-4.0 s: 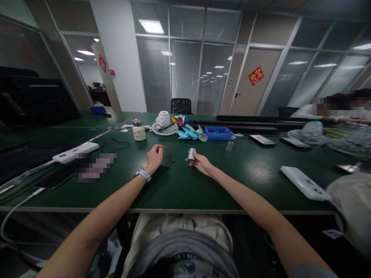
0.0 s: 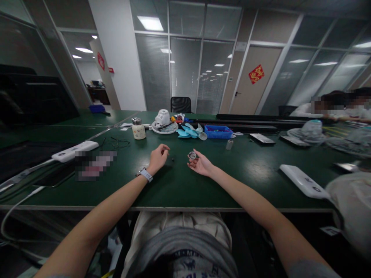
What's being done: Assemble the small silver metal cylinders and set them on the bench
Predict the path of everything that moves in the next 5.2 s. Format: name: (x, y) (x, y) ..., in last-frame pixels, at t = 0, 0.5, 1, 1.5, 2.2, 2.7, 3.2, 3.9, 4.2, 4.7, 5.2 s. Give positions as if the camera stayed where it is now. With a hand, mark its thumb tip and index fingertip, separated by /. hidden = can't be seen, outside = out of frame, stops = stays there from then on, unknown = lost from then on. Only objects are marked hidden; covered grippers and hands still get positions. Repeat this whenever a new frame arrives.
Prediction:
silver metal cylinder: (192, 157) (192, 157) (190, 159) (191, 159) (233, 144) (247, 150) stops
tiny dark metal insert: (173, 160) (173, 160) (173, 160) (173, 160) (173, 160) (173, 160) (173, 160) (231, 140) (246, 144) stops
left hand: (166, 151)/(169, 150) (166, 151)/(169, 148) (167, 152)/(169, 148) (167, 151)/(169, 148) (167, 151)/(169, 148) (166, 151)/(168, 148) (162, 150)/(163, 145) stops
right hand: (194, 151)/(190, 155) (194, 150)/(191, 156) (186, 158)/(188, 156) (187, 164)/(189, 157) (229, 140)/(230, 145) (242, 147)/(251, 147) (176, 162)/(177, 157) (232, 139)/(231, 139) (250, 143)/(249, 143) (250, 146)/(249, 145) (226, 143)/(227, 142)

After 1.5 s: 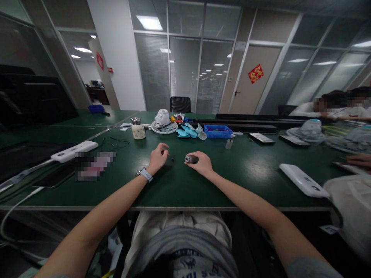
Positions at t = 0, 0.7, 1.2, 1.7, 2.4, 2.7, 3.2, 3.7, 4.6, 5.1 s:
silver metal cylinder: (191, 159) (233, 144) (246, 149) stops
silver metal cylinder: (229, 144) (229, 144) (229, 144) (229, 144) (229, 144) (229, 144) (229, 144) (228, 145) (183, 157) (182, 157)
tiny dark metal insert: (173, 159) (173, 159) (173, 159) (173, 159) (231, 139) (246, 144) stops
left hand: (166, 151)/(168, 147) (166, 151)/(168, 148) (166, 151)/(168, 147) (162, 149)/(162, 145) (163, 150)/(165, 146) (164, 150)/(165, 146) (164, 150)/(165, 146) (164, 150)/(164, 144) (177, 152)/(173, 144) (181, 152)/(182, 148)
right hand: (187, 164)/(188, 157) (228, 140)/(230, 144) (242, 146)/(251, 146) (176, 162)/(177, 156) (232, 139)/(230, 138) (249, 143)/(248, 143) (249, 145)/(248, 145) (226, 143)/(227, 141) (183, 166)/(177, 161) (181, 166)/(177, 164)

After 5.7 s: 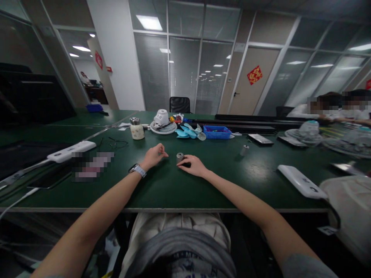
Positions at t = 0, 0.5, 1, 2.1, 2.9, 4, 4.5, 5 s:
silver metal cylinder: (180, 158) (180, 158) (192, 154) (192, 153) (194, 156) (194, 157) (194, 156) (191, 154)
left hand: (168, 154)/(164, 152) (170, 158)/(168, 153) (168, 153)/(166, 150) (160, 150)/(163, 156) (161, 152)/(162, 159) stops
right hand: (180, 167)/(178, 165) (177, 165)/(180, 155) (194, 149)/(191, 150) (193, 151)/(190, 152) (189, 155)/(187, 153) (194, 152)/(190, 154) stops

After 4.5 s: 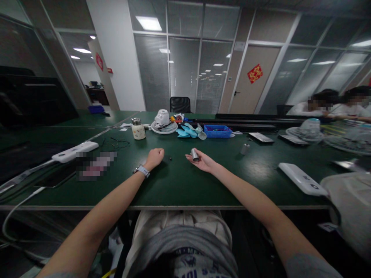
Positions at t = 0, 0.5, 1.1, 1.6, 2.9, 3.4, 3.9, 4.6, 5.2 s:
silver metal cylinder: (195, 155) (192, 154) (192, 153) (191, 154) (192, 151) (192, 150) (194, 152) (233, 145) (231, 144)
right hand: (195, 150)/(190, 152) (194, 149)/(189, 152) (193, 150)/(189, 152) (190, 155)/(188, 149) (189, 157)/(189, 147) (193, 149)/(191, 148) (194, 148)/(190, 150) (230, 145)/(233, 141) (172, 159)/(175, 155)

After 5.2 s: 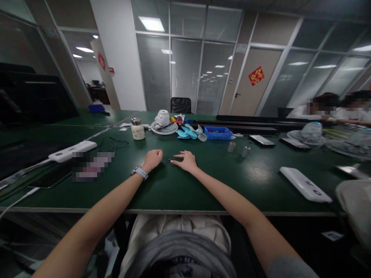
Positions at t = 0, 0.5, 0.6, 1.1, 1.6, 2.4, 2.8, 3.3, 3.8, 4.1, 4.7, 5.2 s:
silver metal cylinder: (246, 151) (246, 151) (246, 151) hidden hidden (219, 154) (188, 159) (186, 159) (187, 159) (190, 156) (193, 157) (195, 160)
tiny dark metal insert: (248, 146) (248, 146) (248, 146) hidden hidden hidden (185, 156) (182, 153) (175, 160) (173, 163) stops
tiny dark metal insert: (169, 160) (178, 152) (212, 136) (234, 141) stops
left hand: (161, 153)/(162, 159) (161, 153)/(161, 160) (162, 153)/(161, 160) (161, 154)/(161, 160) (161, 154)/(161, 160) (167, 155)/(168, 159) (183, 158)/(183, 150) (181, 153)/(177, 148) (175, 158)/(175, 153) (168, 153)/(172, 155) (168, 153)/(171, 159) (168, 154)/(171, 160)
right hand: (171, 162)/(175, 157) (181, 150)/(181, 151) (212, 139)/(212, 139) (237, 140)/(237, 141) (234, 142)/(236, 142) (212, 155)/(219, 154) (180, 164)/(185, 159) (179, 164)/(185, 159) (181, 164)/(186, 157) (190, 153)/(188, 153) (192, 153)/(189, 154) (194, 153)/(191, 155)

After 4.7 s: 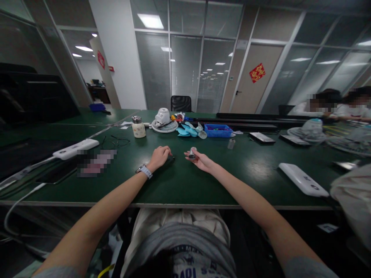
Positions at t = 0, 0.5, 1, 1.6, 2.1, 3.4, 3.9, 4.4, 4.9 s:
silver metal cylinder: (192, 153) (194, 155) (193, 154) (194, 153) (195, 152) (190, 159) (198, 149) (220, 148) (239, 147)
right hand: (192, 149)/(189, 150) (194, 150)/(191, 151) (193, 150)/(191, 151) (193, 149)/(190, 151) (196, 148)/(189, 151) (188, 164)/(188, 156) (194, 152)/(196, 145) unknown

